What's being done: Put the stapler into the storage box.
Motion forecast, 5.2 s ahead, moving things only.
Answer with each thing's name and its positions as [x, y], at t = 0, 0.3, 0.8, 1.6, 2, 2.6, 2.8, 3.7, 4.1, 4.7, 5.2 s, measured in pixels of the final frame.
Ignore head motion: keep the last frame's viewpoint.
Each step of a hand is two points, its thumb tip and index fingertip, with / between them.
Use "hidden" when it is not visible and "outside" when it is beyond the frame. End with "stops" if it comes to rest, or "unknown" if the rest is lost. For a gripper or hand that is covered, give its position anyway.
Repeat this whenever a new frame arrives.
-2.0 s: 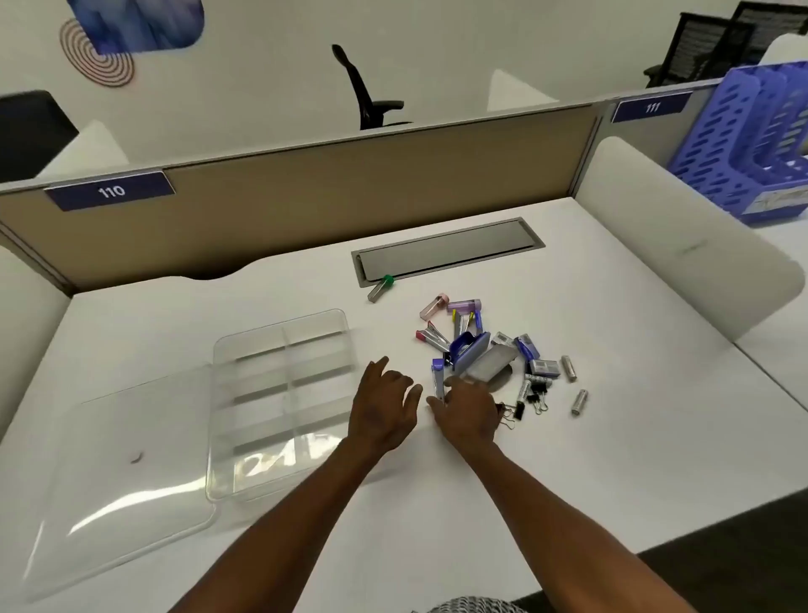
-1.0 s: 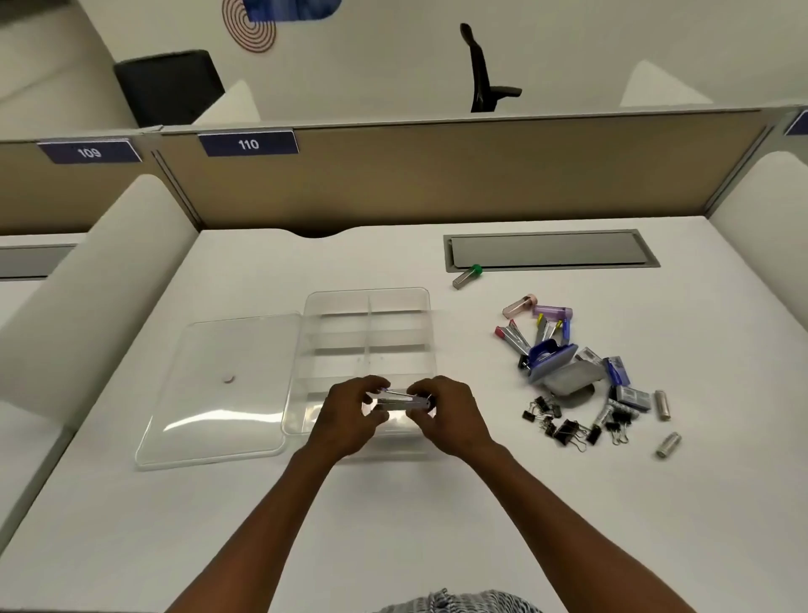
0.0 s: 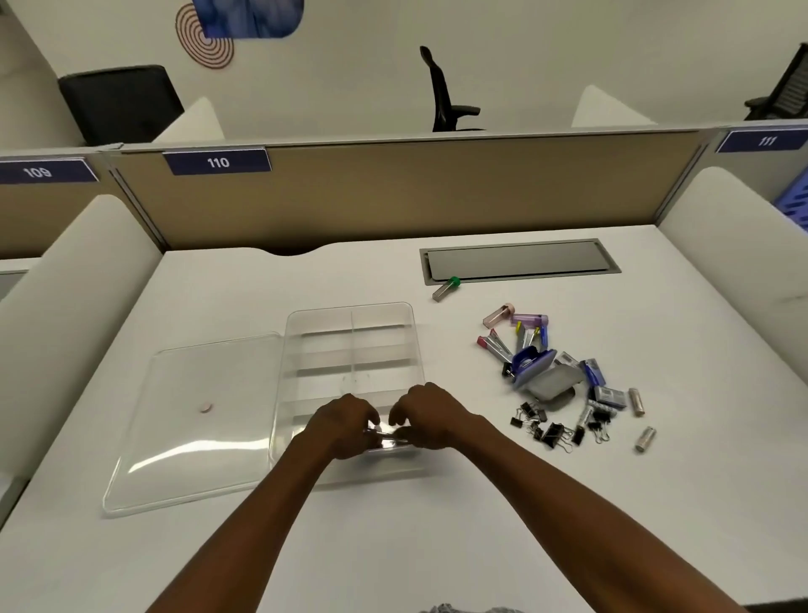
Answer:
pink mini stapler: [494, 346] [486, 347] [471, 349] [409, 396] [384, 420] [395, 430] [400, 430] hidden hidden [384, 433] [384, 433]
yellow mini stapler: [525, 336] [525, 336] [525, 336] [525, 336] [525, 336] [525, 336] [525, 336] [484, 332] [470, 342] [383, 406] [386, 422]
left hand: [382, 433]/[378, 416] [388, 400]/[383, 386] [413, 398]/[409, 391] [347, 409]/[360, 382] [366, 425]/[378, 410] [375, 433]/[385, 428] [386, 424]/[396, 407] [413, 404]/[405, 384] [406, 397]/[400, 380] [356, 413]/[372, 394] [381, 422]/[387, 412]
right hand: [397, 430]/[393, 423] [459, 360]/[464, 346] [491, 366]/[486, 343] [417, 408]/[415, 389] [399, 423]/[399, 417] [401, 409]/[391, 405] [441, 374]/[438, 356] [497, 362]/[486, 338] [484, 352]/[477, 329] [402, 407]/[396, 402] [413, 428]/[402, 427]

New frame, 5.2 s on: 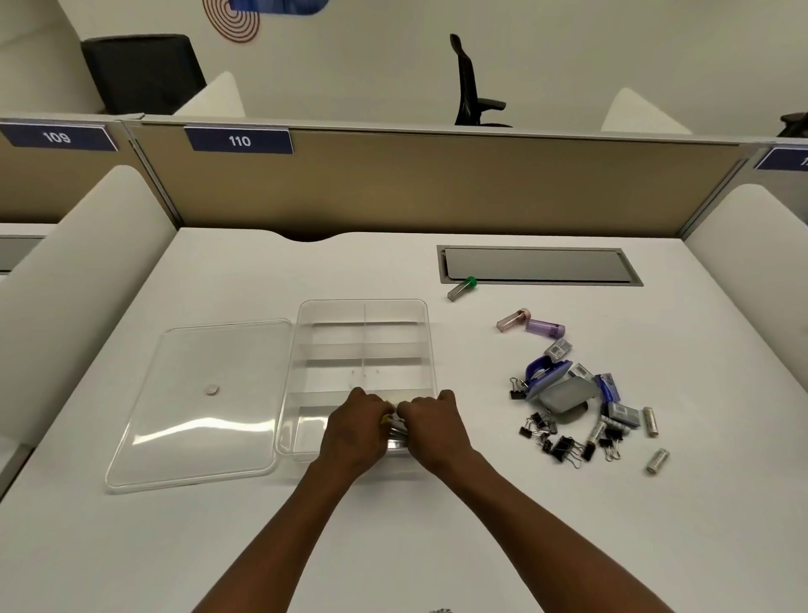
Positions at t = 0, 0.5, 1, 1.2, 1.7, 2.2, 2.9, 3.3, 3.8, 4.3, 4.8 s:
yellow mini stapler: [396, 425] [395, 426] [407, 424] [420, 429] [414, 428] [407, 425] stops
blue hole punch: [545, 374] [545, 374] [545, 374] [545, 374] [539, 369] [453, 397] [397, 360] [398, 376] [396, 378] [404, 380] [414, 383]
left hand: [389, 422]/[396, 412] [380, 431]/[387, 419] [384, 418]/[388, 411] [406, 413]/[406, 404] [435, 417]/[437, 411] [457, 409]/[456, 371] [387, 370]/[380, 348] [381, 386]/[385, 370] [384, 385]/[388, 382] [393, 392]/[390, 375] [413, 390]/[414, 377]
right hand: [420, 431]/[410, 429] [417, 425]/[411, 424] [436, 412]/[433, 403] [516, 398]/[510, 375] [545, 381]/[537, 374] [464, 404]/[458, 391] [406, 368]/[406, 340] [410, 387]/[402, 367] [415, 390]/[410, 386] [443, 381]/[435, 363] [562, 400]/[556, 390]

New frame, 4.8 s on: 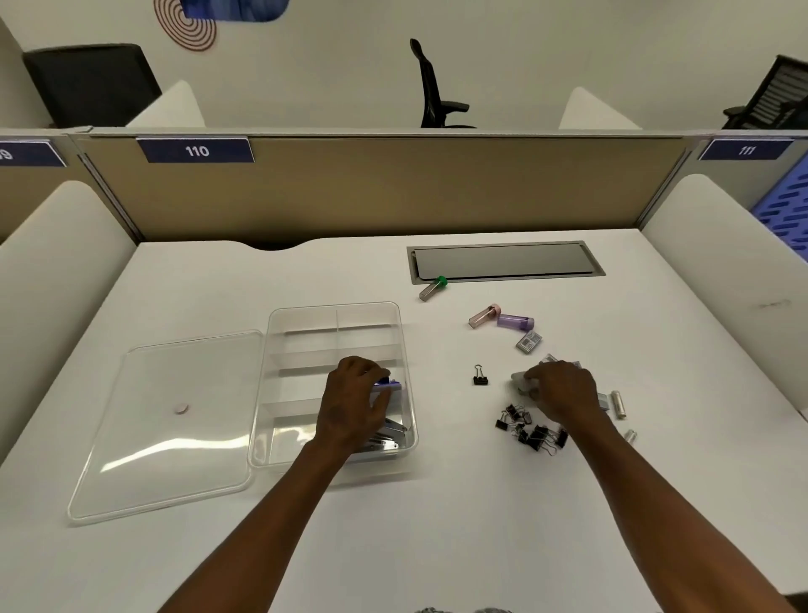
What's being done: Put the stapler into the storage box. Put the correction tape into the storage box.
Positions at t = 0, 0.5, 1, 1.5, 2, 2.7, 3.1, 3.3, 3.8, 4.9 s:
grey hole punch: [525, 382] [523, 377] [451, 372] [375, 355] [372, 355] [374, 361] [384, 366] [361, 365] stops
small blue and white staple box: [593, 400] [593, 400] [593, 400] [593, 400] [593, 400] [593, 400] [593, 400] [593, 400] [588, 398] [508, 392]
left hand: [387, 392]/[388, 378] [381, 397]/[380, 382] [414, 382]/[407, 367] [372, 381]/[363, 340] [356, 378]/[356, 341] [357, 389]/[361, 367] [370, 378]/[379, 356] [418, 377]/[424, 357] [491, 416]/[496, 397] [509, 394]/[502, 379]
right hand: [534, 390]/[528, 381] [527, 389]/[520, 370] [459, 366]/[459, 345] [391, 368]/[391, 331] [384, 366]/[384, 340] [393, 374]/[384, 362] [429, 368]/[422, 350] [486, 380]/[483, 363] [598, 419]/[594, 391] [575, 375]/[586, 361]

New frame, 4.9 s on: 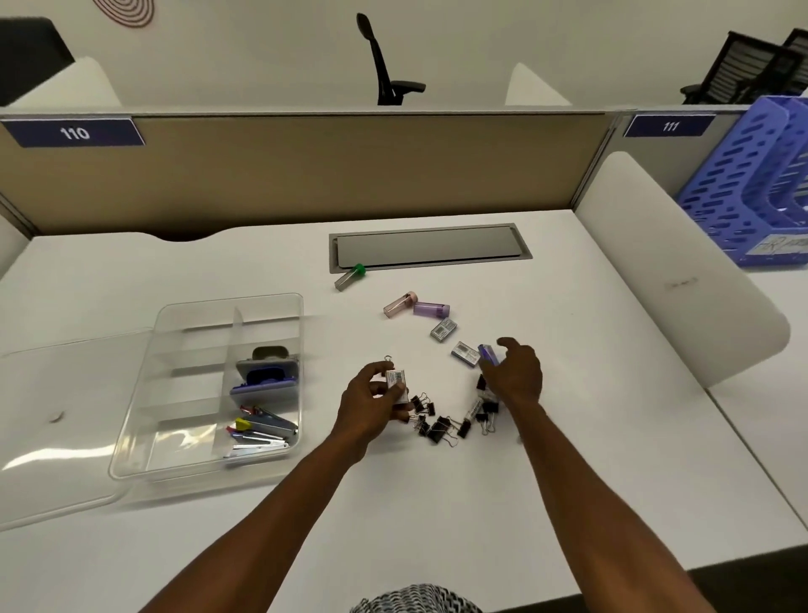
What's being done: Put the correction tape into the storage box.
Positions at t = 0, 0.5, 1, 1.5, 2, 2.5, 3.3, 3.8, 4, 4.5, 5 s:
small blue and white staple box: [396, 384] [374, 380] [286, 375] [234, 368] [263, 371] [273, 368] [290, 365] [270, 371] [261, 377] [246, 363] [213, 339]
small blue and white staple box: [489, 355] [458, 350] [314, 368] [261, 370] [280, 365] [290, 363] [304, 360] [288, 365] [278, 370] [263, 359] [234, 336]
small blue and white staple box: [466, 354] [466, 354] [466, 354] [466, 354] [456, 346] [275, 367] [311, 355] [297, 361] [287, 364] [272, 356] [243, 333]
small blue and white staple box: [443, 330] [443, 330] [443, 330] [443, 330] [443, 330] [443, 330] [437, 335] [327, 332] [291, 358] [274, 353] [244, 328]
left hand: [399, 386]/[394, 371] [382, 381]/[377, 369] [297, 377]/[285, 362] [266, 364]/[264, 354] [266, 354]/[278, 354] [242, 344]/[291, 353] [286, 350]/[303, 352] [255, 346]/[287, 355] [256, 348]/[283, 355] [238, 341]/[266, 349] [191, 314]/[234, 323]
right hand: [481, 363]/[495, 347] [463, 352]/[459, 351] [321, 373]/[318, 359] [304, 345]/[311, 338] [443, 351]/[451, 342] [255, 367]/[264, 354] [428, 346]/[435, 327] [320, 354]/[324, 318] [294, 377]/[279, 338] [248, 375]/[264, 337] [226, 360]/[240, 324]

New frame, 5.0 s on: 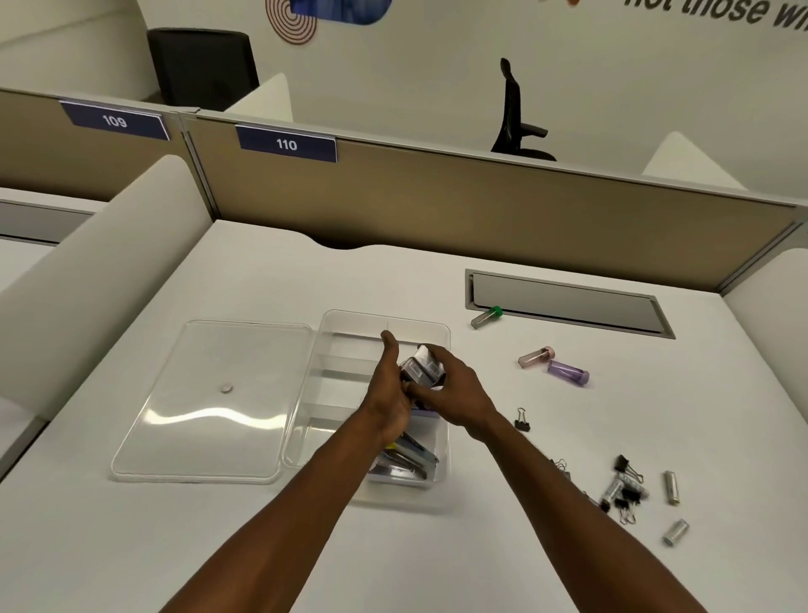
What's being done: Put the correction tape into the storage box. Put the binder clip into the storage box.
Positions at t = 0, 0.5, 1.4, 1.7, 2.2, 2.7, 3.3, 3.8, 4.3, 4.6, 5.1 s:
small blue and white staple box: [420, 369] [410, 331] [397, 355] [397, 356] [401, 355] [401, 354] [405, 357] stops
small blue and white staple box: [424, 365] [412, 328] hidden hidden [401, 353] [401, 351] hidden hidden hidden hidden hidden
small blue and white staple box: [427, 363] [414, 324] hidden hidden hidden hidden hidden hidden hidden hidden hidden
small blue and white staple box: [429, 359] [416, 323] [397, 350] [397, 351] [401, 349] stops
large black binder clip: [577, 501] [577, 501] [577, 501] [577, 501] [577, 501] [577, 501] [577, 501] [592, 508] [607, 515] [592, 525] [517, 496]
left hand: [391, 336]/[435, 356] [376, 327]/[383, 327] [370, 335]/[378, 333] [372, 333]/[377, 334] [372, 334]/[377, 336] [373, 334]/[378, 335] [428, 356]/[426, 346] [502, 438]/[504, 414] [521, 471]/[527, 450] [532, 492]/[537, 472] [526, 494]/[526, 483]
right hand: [407, 385]/[417, 351] [399, 350]/[412, 320] [403, 355]/[399, 345] [395, 357]/[398, 348] [401, 361]/[401, 342] [401, 361]/[403, 340] [470, 395]/[471, 377] [556, 487]/[564, 467] [596, 521]/[605, 500] [581, 537]/[587, 512] [538, 512]/[549, 479]

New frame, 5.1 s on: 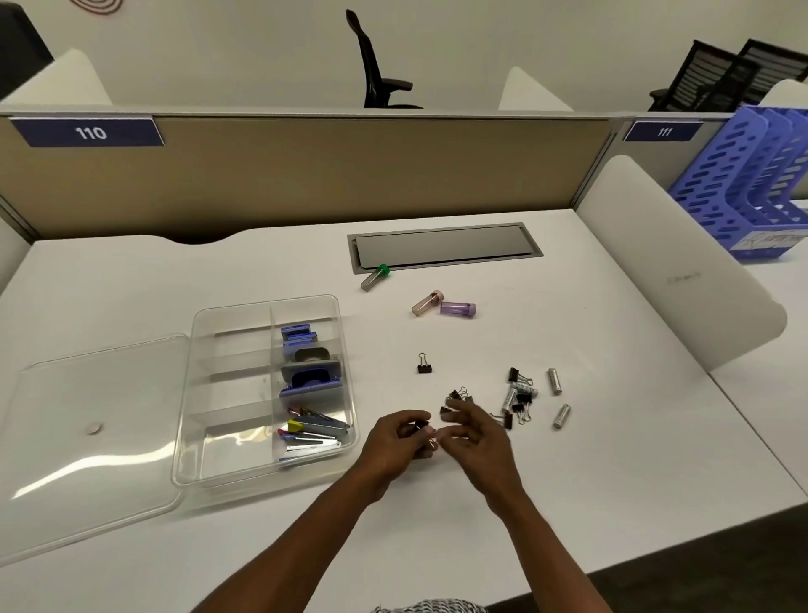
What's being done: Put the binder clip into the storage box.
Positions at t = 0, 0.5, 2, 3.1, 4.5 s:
large black binder clip: [423, 432] [412, 432] [413, 438] [240, 420] [228, 455]
bunch of small black binder clips: [456, 401] [461, 407] [441, 416] [290, 418] [247, 445]
left hand: [431, 428]/[431, 418] [419, 427]/[424, 419] [410, 419]/[425, 419] [258, 405]/[259, 395] [313, 385]/[316, 385]
right hand: [442, 440]/[446, 408] [455, 425]/[462, 423] [437, 419]/[438, 416] [281, 385]/[268, 404] [427, 399]/[428, 383]

